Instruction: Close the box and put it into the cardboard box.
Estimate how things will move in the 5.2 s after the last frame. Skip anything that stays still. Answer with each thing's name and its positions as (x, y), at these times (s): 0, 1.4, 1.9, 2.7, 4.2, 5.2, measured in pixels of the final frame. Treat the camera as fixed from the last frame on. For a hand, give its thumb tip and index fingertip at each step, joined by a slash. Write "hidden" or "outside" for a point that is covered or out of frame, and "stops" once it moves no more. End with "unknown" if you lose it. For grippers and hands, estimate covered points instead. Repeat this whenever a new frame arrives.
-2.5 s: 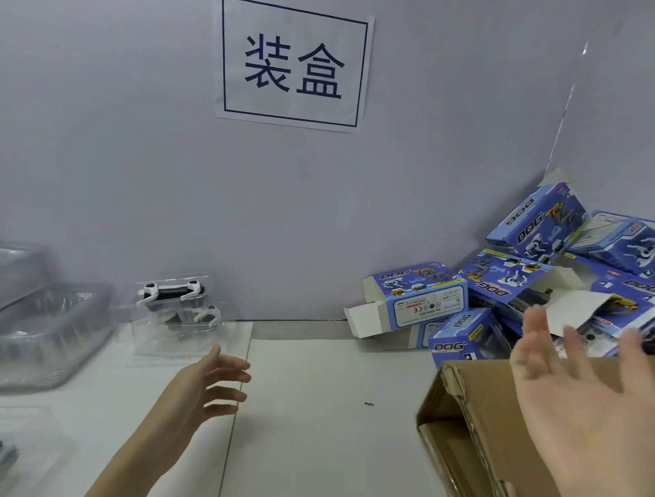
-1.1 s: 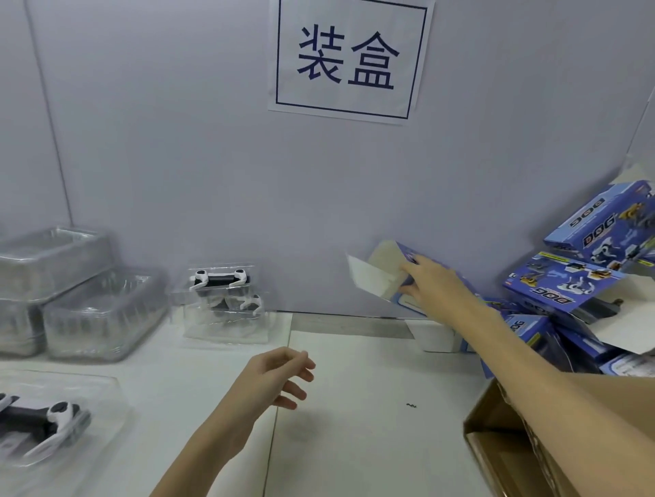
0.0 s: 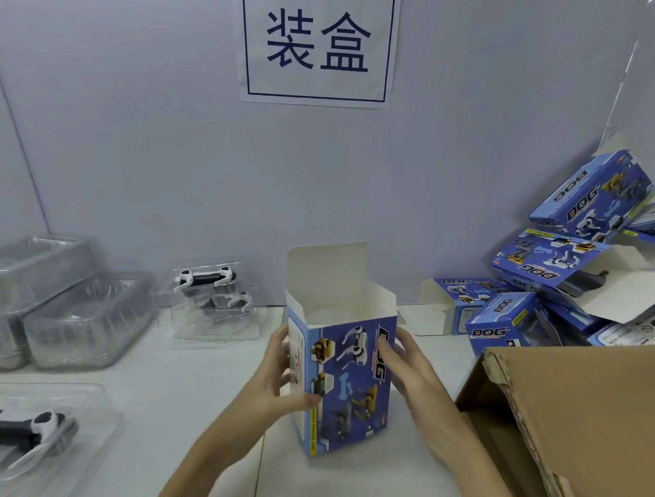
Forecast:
blue DOG toy box: (343, 374) (294, 324) (340, 332) (337, 335) (370, 306) (359, 345)
toy robot dog in clear tray: (205, 279) (205, 279) (205, 279) (216, 275) (317, 352) (478, 251)
left hand: (324, 395)/(304, 321) (288, 349)/(272, 318) (275, 341)/(271, 298) (246, 293)/(223, 269) (153, 301)/(187, 296) (353, 332)/(343, 292)
right hand: (372, 339)/(373, 325) (350, 349)/(371, 311) (345, 370)/(370, 323) (345, 362)/(369, 322) (350, 338)/(344, 320) (517, 257)/(469, 248)

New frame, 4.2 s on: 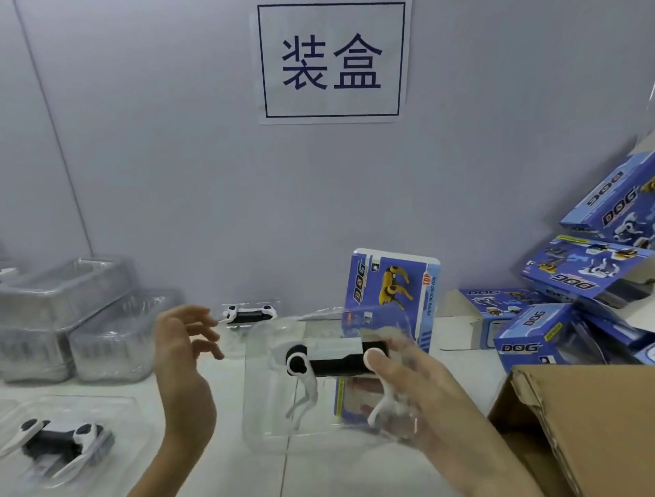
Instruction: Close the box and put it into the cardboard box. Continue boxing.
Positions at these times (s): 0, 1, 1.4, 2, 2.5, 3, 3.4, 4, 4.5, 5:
blue DOG toy box: (387, 323) (376, 363) (378, 366) (383, 370) (383, 369) (380, 365) (381, 368) stops
toy robot dog in clear tray: (333, 371) (497, 266) (472, 198) (391, 252) (408, 259) (397, 254) (415, 264) (415, 265) stops
left hand: (178, 320)/(209, 315) (371, 349)/(359, 308) (371, 352)/(355, 308) (373, 355)/(328, 308) (373, 354)/(349, 307) (369, 347)/(337, 304) (369, 352)/(345, 311) (371, 348)/(344, 312) (372, 357)/(351, 312) (371, 355)/(349, 308)
right hand: (366, 356)/(361, 337) (541, 270)/(490, 261) (515, 210)/(468, 222) (426, 232)/(409, 241) (434, 251)/(418, 233) (408, 263)/(385, 225) (428, 285)/(482, 250) (397, 354)/(432, 304) (397, 352)/(427, 305) (396, 355)/(420, 317)

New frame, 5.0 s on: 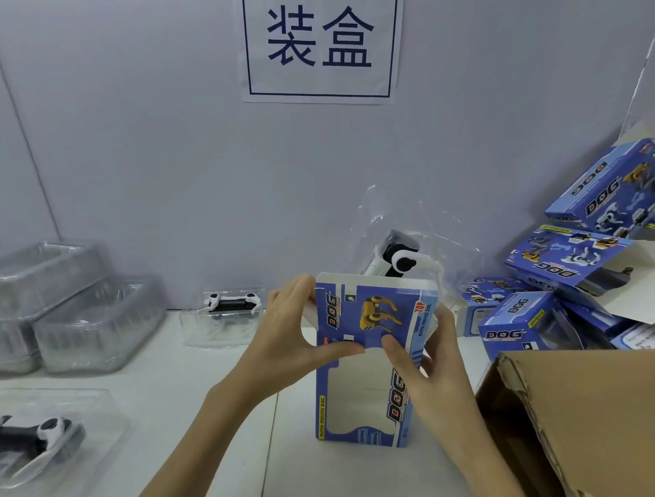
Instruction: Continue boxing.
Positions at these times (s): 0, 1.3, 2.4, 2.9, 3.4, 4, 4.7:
blue DOG toy box: (370, 359) (368, 355) (374, 359) (376, 356) (376, 357) (373, 357) (357, 364)
toy robot dog in clear tray: (407, 254) (395, 244) (391, 244) (381, 248) (368, 385) (366, 391) hidden
left hand: (358, 343)/(336, 295) (348, 336)/(324, 287) (355, 340)/(334, 286) (357, 337)/(335, 283) (357, 337)/(339, 285) (370, 344)/(366, 307) (303, 304)/(342, 319)
right hand: (383, 343)/(408, 304) (403, 264)/(410, 241) (397, 260)/(390, 238) (436, 291)/(438, 247) (409, 328)/(412, 300) (405, 327)/(396, 303) (303, 394)/(370, 330)

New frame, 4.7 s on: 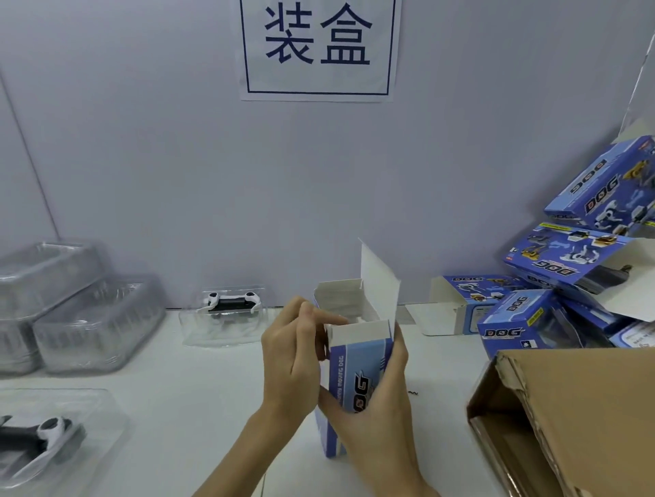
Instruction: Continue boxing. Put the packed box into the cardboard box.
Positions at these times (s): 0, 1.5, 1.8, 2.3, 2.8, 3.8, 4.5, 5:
blue DOG toy box: (356, 364) (345, 381) (344, 381) (343, 382) (342, 382) (342, 381) (328, 363) (355, 339)
left hand: (302, 303)/(341, 318) (313, 317)/(291, 301) (309, 323)/(314, 310) (314, 330)/(313, 312) (319, 335)/(314, 311) (317, 327)/(308, 332) (297, 306)/(285, 319) (419, 428)/(407, 389)
right hand: (303, 394)/(369, 329) (382, 329)/(386, 310) (383, 340)/(381, 310) (381, 347)/(377, 320) (382, 337)/(379, 321) (384, 336)/(373, 327) (348, 371)/(366, 328) (388, 334)/(375, 342)

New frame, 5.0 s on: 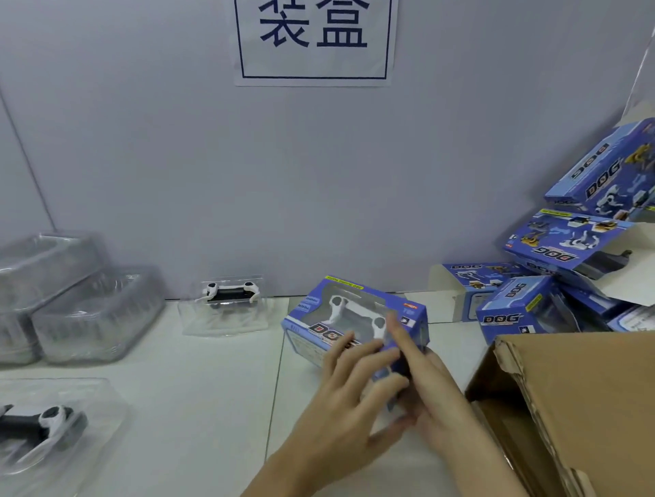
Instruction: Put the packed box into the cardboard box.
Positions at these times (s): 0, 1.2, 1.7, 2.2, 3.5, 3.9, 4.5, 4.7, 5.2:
blue DOG toy box: (353, 326) (312, 359) hidden hidden hidden hidden hidden hidden hidden
toy robot dog in clear tray: (355, 318) (317, 345) hidden hidden hidden hidden hidden hidden hidden
blue DOG toy box: (566, 243) (566, 243) (566, 243) (566, 243) (466, 278) (354, 322) (344, 327) (350, 351) (337, 355)
left hand: (416, 412)/(405, 374) (228, 311)/(266, 309) (237, 316)/(271, 338) (239, 318)/(274, 345) (271, 331)/(292, 354) (295, 325)/(341, 358) (321, 348)/(334, 344) (315, 373)/(312, 334) (337, 387)/(305, 343)
right hand: (385, 320)/(373, 330) (365, 357)/(369, 343) unknown

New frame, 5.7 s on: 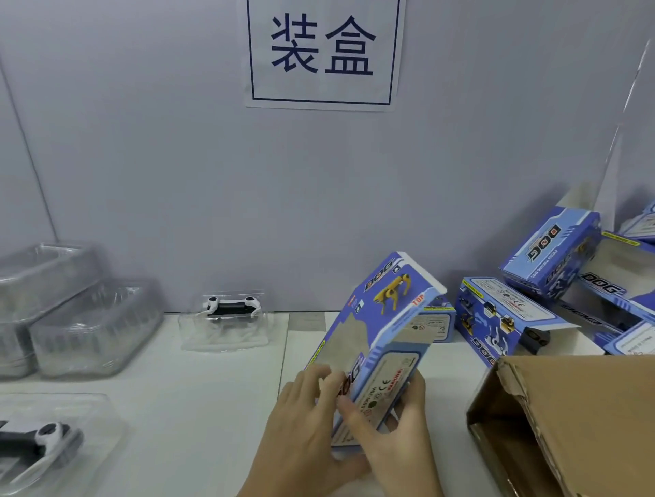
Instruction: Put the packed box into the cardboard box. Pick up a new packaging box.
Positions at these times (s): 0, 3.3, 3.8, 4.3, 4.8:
blue DOG toy box: (377, 343) (295, 383) (340, 377) (344, 379) (337, 381)
toy robot dog in clear tray: (228, 315) hidden (363, 229) (359, 247) (354, 251)
left hand: (371, 453)/(349, 380) (275, 365)/(259, 327) (318, 366)/(286, 318) (323, 369)/(291, 321) (315, 359)/(294, 329)
right hand: (328, 411)/(381, 360) (365, 335)/(366, 322) (403, 228)/(397, 188) (398, 226)/(374, 175) (367, 252)/(350, 200)

